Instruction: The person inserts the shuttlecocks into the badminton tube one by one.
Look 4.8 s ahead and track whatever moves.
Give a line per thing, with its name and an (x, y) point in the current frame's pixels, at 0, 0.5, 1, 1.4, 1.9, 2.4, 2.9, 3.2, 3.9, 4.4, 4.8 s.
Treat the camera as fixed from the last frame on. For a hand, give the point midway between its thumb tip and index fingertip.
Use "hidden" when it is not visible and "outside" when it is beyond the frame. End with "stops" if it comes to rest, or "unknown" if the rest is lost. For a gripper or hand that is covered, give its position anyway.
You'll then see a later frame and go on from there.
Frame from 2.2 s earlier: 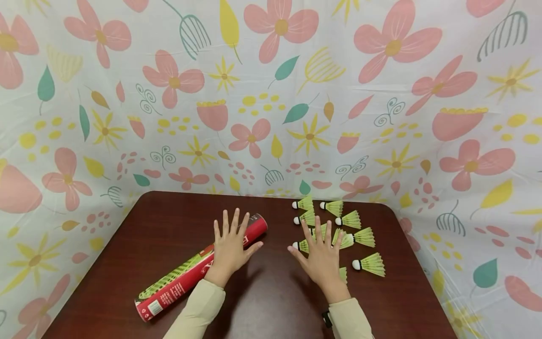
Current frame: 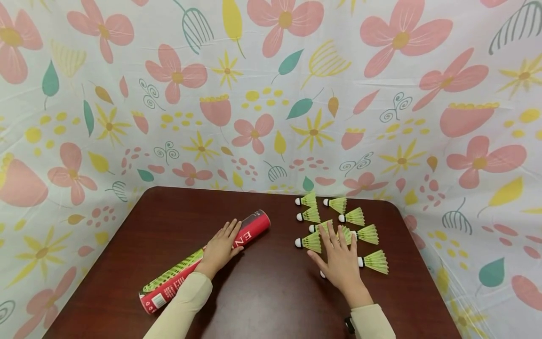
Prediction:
red badminton tube: (204, 263) (204, 262) (203, 256) (201, 251) (200, 249) (199, 248) (199, 248) (200, 247) stops
yellow shuttlecock: (309, 242) (309, 242) (309, 242) (309, 242) (309, 242) (309, 241) (306, 239) (304, 230) (296, 217) (289, 216) (284, 218)
right hand: (323, 240) (328, 242) (328, 239) (327, 237) (326, 240) (325, 245) (324, 242) (323, 236) (315, 224) (307, 223) (300, 224)

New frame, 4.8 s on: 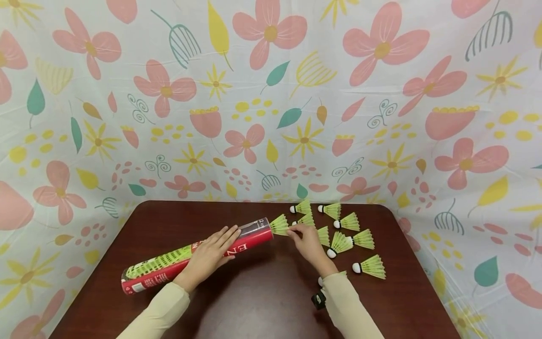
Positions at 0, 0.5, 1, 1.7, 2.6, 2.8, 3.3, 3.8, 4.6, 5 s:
right hand: (295, 232) (289, 235) (285, 238) (284, 241) (314, 221) (324, 218) (336, 223) (335, 233) stops

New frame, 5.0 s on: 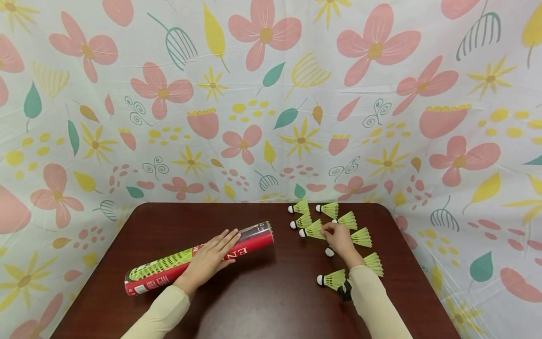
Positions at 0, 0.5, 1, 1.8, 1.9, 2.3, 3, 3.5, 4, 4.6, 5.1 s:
yellow shuttlecock: (313, 230) (305, 226) (297, 225) (286, 228) (286, 228) (281, 230) (279, 231) (278, 234) hidden hidden hidden
right hand: (329, 230) (322, 226) (315, 227) (302, 230) (300, 230) (296, 232) (291, 237) (287, 239) (286, 240) (296, 232) (314, 216)

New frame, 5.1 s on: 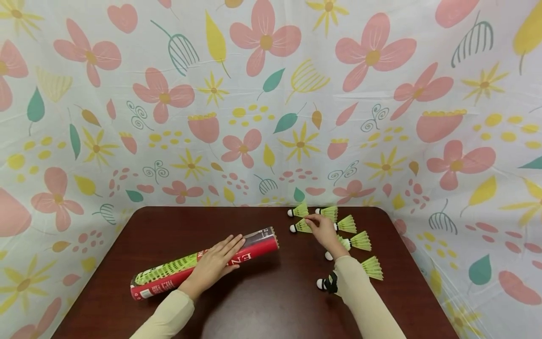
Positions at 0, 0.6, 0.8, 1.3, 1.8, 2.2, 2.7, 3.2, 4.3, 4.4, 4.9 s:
yellow shuttlecock: (302, 226) (302, 226) (302, 226) (302, 228) (297, 226) (295, 225) (292, 227) (286, 231) (279, 236) (280, 238) hidden
right hand: (313, 219) (320, 222) (319, 225) (318, 230) (315, 227) (313, 227) (311, 230) (303, 236) (290, 241) stops

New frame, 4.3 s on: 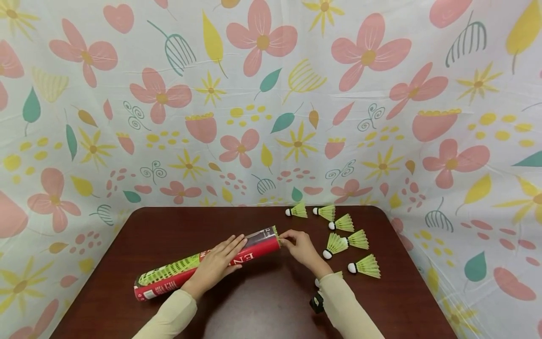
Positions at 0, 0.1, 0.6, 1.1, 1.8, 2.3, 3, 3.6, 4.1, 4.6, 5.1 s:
yellow shuttlecock: (334, 246) (334, 246) (334, 246) (334, 246) (334, 246) (334, 246) (334, 246) (330, 251) (323, 244) (317, 241) (308, 237)
right hand: (287, 240) (287, 240) (284, 242) (288, 240) (312, 230) (337, 228) (350, 236) (347, 241) (343, 240) (335, 238) (325, 234)

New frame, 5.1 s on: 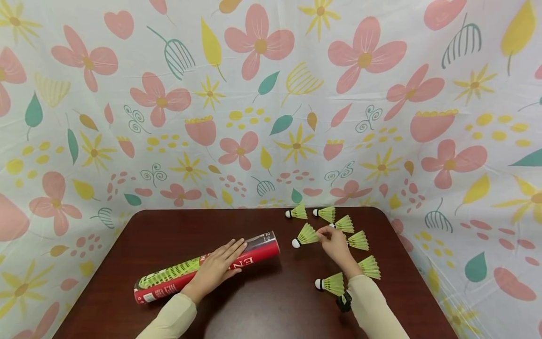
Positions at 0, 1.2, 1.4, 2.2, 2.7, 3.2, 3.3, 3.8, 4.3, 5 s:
yellow shuttlecock: (305, 236) (282, 237) (282, 238) (279, 243) hidden hidden hidden hidden hidden hidden
right hand: (325, 235) (298, 240) (298, 241) (290, 246) (288, 248) (297, 244) (301, 243) (323, 244) (340, 251) (354, 268)

